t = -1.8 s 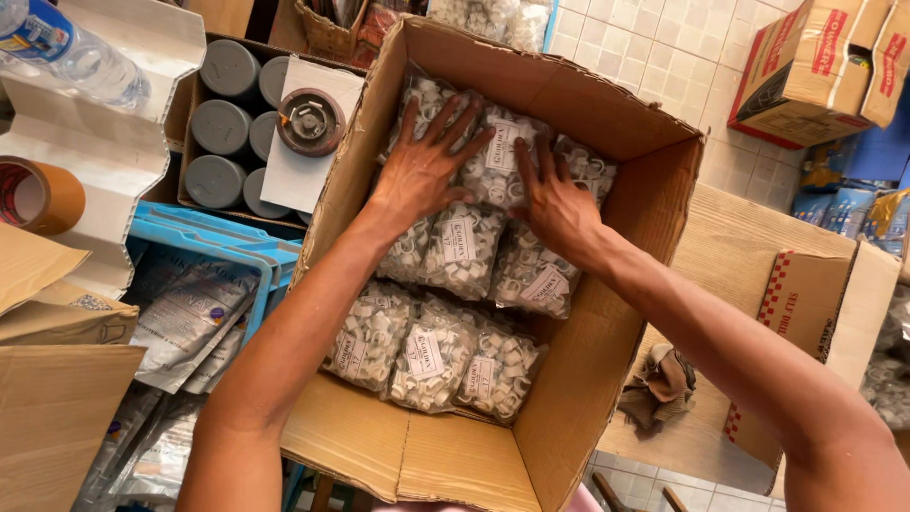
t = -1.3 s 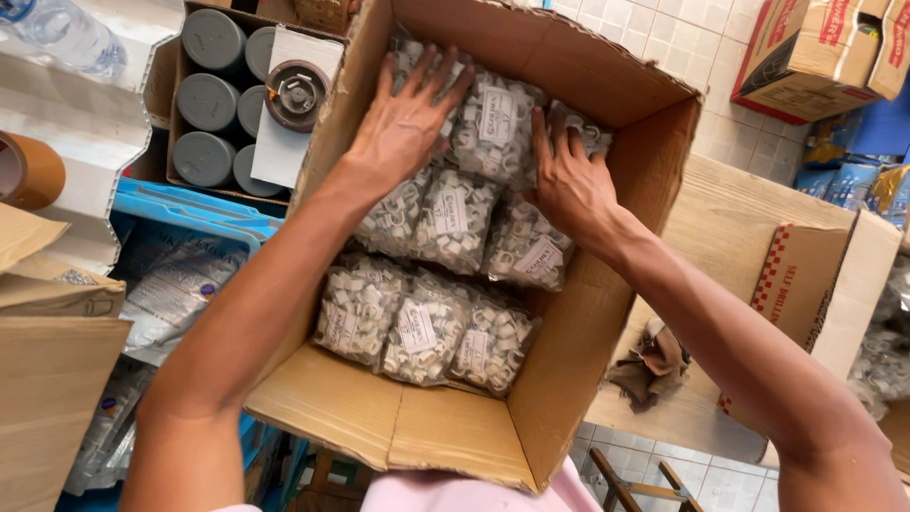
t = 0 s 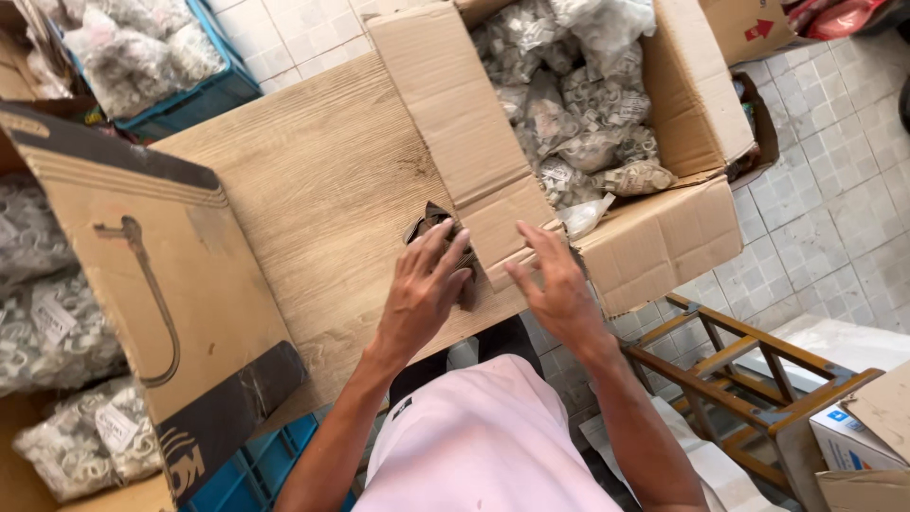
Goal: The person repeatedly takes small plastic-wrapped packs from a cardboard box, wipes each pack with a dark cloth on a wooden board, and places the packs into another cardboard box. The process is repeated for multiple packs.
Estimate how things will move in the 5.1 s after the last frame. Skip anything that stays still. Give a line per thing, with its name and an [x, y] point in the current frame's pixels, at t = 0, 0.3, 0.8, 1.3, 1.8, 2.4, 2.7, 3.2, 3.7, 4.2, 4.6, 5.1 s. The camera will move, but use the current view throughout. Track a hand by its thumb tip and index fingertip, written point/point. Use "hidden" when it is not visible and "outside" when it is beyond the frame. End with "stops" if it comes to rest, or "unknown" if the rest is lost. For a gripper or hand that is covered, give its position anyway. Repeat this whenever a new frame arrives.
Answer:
small white plastic-wrapped pack: [566, 185] [566, 185] [566, 185] [565, 186] [579, 175] [530, 211] [437, 264] [391, 270] stops
dark brown cloth: [441, 249] [441, 249] [441, 249] [441, 249] [441, 249] [441, 249] [441, 249] [441, 249] [441, 249] [441, 249] [431, 253] [390, 263]
left hand: [469, 272]/[470, 234] [555, 206]/[577, 172] [576, 157]/[588, 124] [575, 173]/[587, 125] [611, 152]/[635, 129] [531, 206]/[553, 185] [375, 293]/[393, 271] [342, 285]/[315, 265] [360, 298]/[342, 275] [368, 309]/[352, 280] [376, 308]/[358, 279] [381, 312]/[372, 292]
right hand: [505, 264]/[517, 222] [592, 216]/[607, 184] [618, 157]/[624, 122] [611, 144]/[611, 154] [653, 121]/[615, 148] [559, 165]/[543, 138] [408, 238]/[392, 220] [349, 314]/[361, 301] [372, 292]/[378, 267] [380, 307]/[360, 282] [402, 275]/[391, 246] [375, 289]/[348, 278]

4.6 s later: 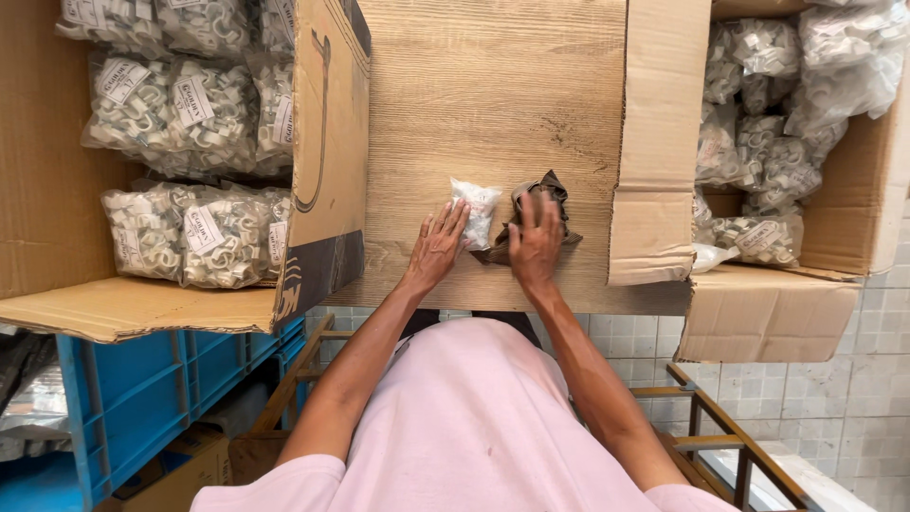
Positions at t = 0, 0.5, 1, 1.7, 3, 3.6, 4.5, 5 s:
dark brown cloth: [539, 218] [494, 208] [491, 213] [493, 215] [515, 214] [506, 240] [511, 224] [496, 233]
left hand: [470, 242]/[470, 207] [473, 248]/[475, 226] [470, 246]/[480, 227] [452, 237]/[472, 226] [449, 236]/[463, 202] stops
right hand: [514, 224]/[523, 192] [482, 224]/[469, 201] [489, 221]/[475, 206] [493, 222]/[478, 201] [512, 217]/[505, 191] [505, 250]/[493, 230] [509, 231]/[503, 207] [493, 245]/[479, 226]

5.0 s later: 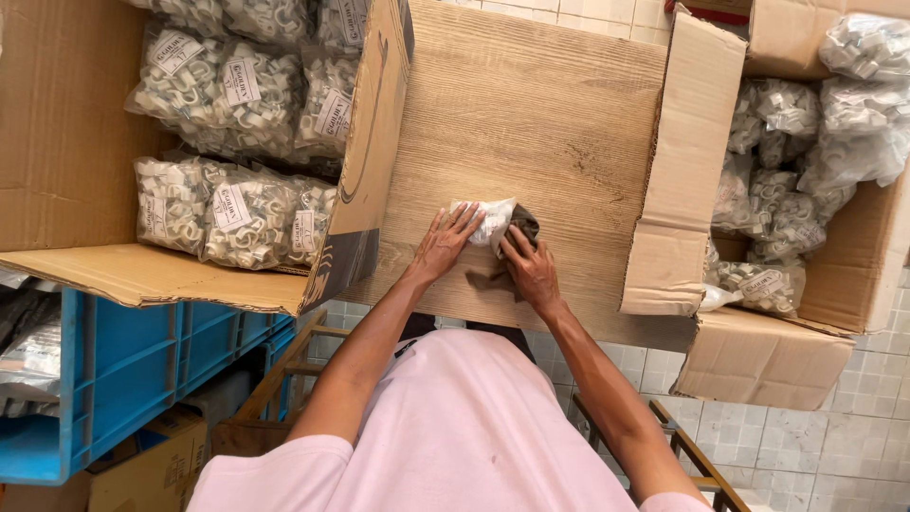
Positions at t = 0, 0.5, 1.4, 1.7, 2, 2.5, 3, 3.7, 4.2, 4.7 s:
dark brown cloth: [516, 247] [517, 251] [539, 228] [523, 245] [522, 245] [515, 242] [529, 235] [526, 242] [526, 241] [510, 245]
right hand: [509, 260]/[499, 239] [513, 257]/[503, 231] [534, 232]/[526, 207] [519, 244]/[514, 222] [517, 248]/[510, 224] [510, 243]/[505, 221] [522, 236]/[516, 211] [521, 242]/[515, 222] [520, 242]/[513, 221] [504, 254]/[493, 231]

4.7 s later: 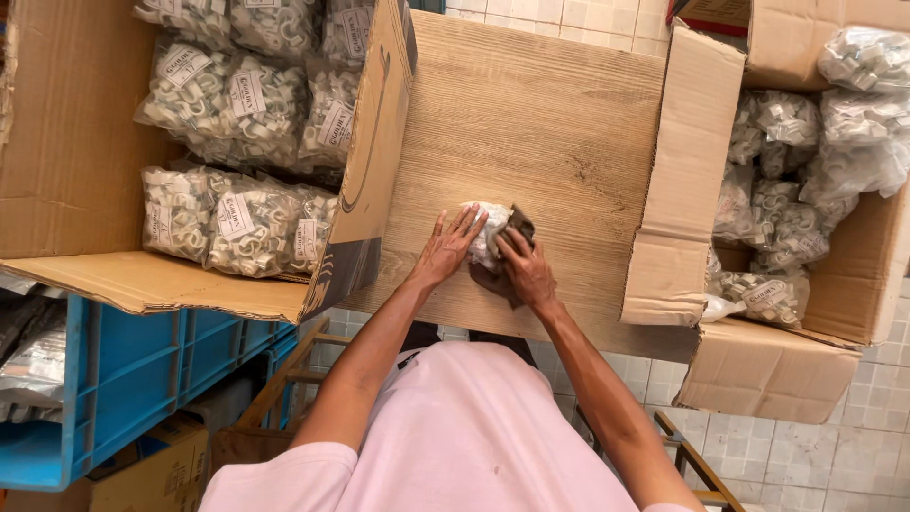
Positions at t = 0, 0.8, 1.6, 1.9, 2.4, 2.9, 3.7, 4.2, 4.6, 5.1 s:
dark brown cloth: [512, 253] [513, 238] [527, 240] [529, 244] [535, 241] [516, 236] [527, 250] [517, 234] [513, 238] [516, 247]
left hand: [466, 259]/[487, 216] [463, 255]/[488, 213] [460, 238]/[492, 217] [462, 232]/[491, 216] [473, 253]/[486, 218] [466, 250]/[485, 217] [463, 245]/[488, 218] stops
right hand: [505, 261]/[495, 239] [510, 239]/[503, 216] [523, 240]/[519, 219] [527, 245]/[523, 222] [531, 237]/[530, 215] [513, 237]/[507, 216] [526, 246]/[522, 226] [512, 241]/[506, 219] [511, 240]/[504, 219] [515, 246]/[511, 224]

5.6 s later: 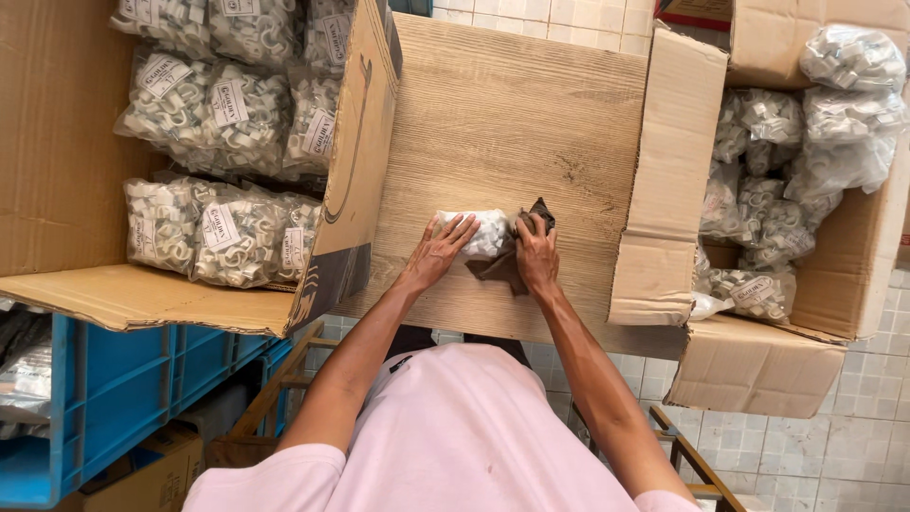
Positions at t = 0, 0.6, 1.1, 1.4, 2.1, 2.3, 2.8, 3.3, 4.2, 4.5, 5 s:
dark brown cloth: [522, 245] [505, 248] [519, 247] [513, 252] [510, 259] [511, 252] [507, 255] [518, 246] [503, 246] [504, 241] [511, 249]
left hand: [454, 251]/[479, 225] [450, 246]/[478, 224] [451, 243]/[480, 223] [484, 257]/[457, 216] [469, 257]/[477, 217] [466, 257]/[475, 217] [461, 257]/[474, 218] [459, 258]/[475, 222] [446, 256]/[479, 233] [475, 257]/[475, 227] [471, 261]/[474, 226]
right hand: [519, 242]/[515, 221] [505, 248]/[500, 226] [517, 242]/[512, 222] [511, 251]/[506, 229] [512, 259]/[504, 236] [509, 250]/[504, 226] [505, 255]/[500, 234] [513, 248]/[509, 226] [498, 244]/[489, 226] [500, 243]/[490, 222] [511, 250]/[502, 231]

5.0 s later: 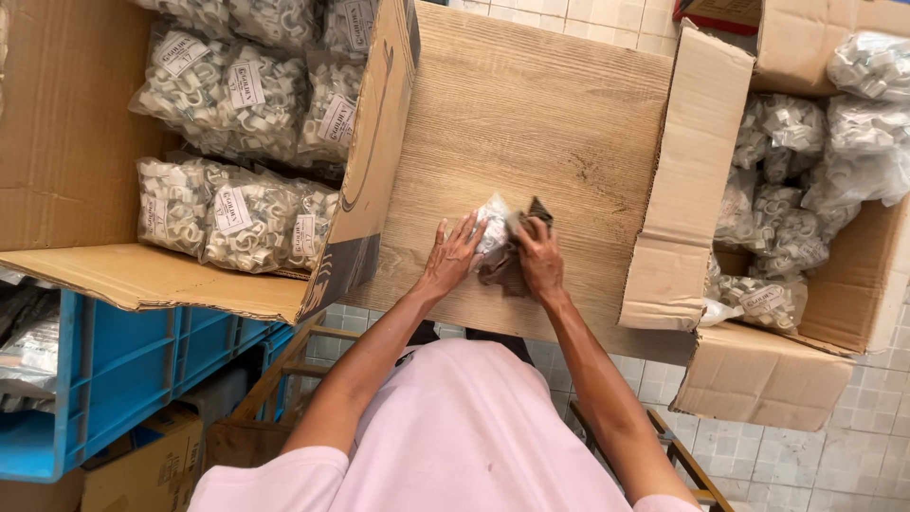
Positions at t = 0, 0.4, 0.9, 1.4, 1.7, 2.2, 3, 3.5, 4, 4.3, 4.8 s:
small white plastic-wrapped pack: [488, 229] [488, 234] [492, 231] [491, 230] [490, 231] [506, 231] [485, 234] [483, 233] stops
dark brown cloth: [522, 246] [522, 243] [537, 228] [561, 242] [565, 246] [565, 246] [558, 241] [541, 229] [515, 234] stops
left hand: [481, 257]/[486, 221] [476, 259]/[488, 225] [477, 258]/[488, 224] [490, 254]/[478, 223] [489, 254]/[482, 227] [498, 249]/[494, 227] [487, 265]/[494, 229] [474, 266]/[490, 236] stops
right hand: [522, 247]/[514, 228] [519, 242]/[514, 221] [531, 230]/[527, 211] [556, 243]/[553, 219] [491, 249]/[510, 239] [500, 243]/[508, 232] [551, 233]/[552, 218] [531, 221]/[529, 202] [507, 240]/[498, 225] [509, 226]/[502, 209] [514, 230]/[503, 211]

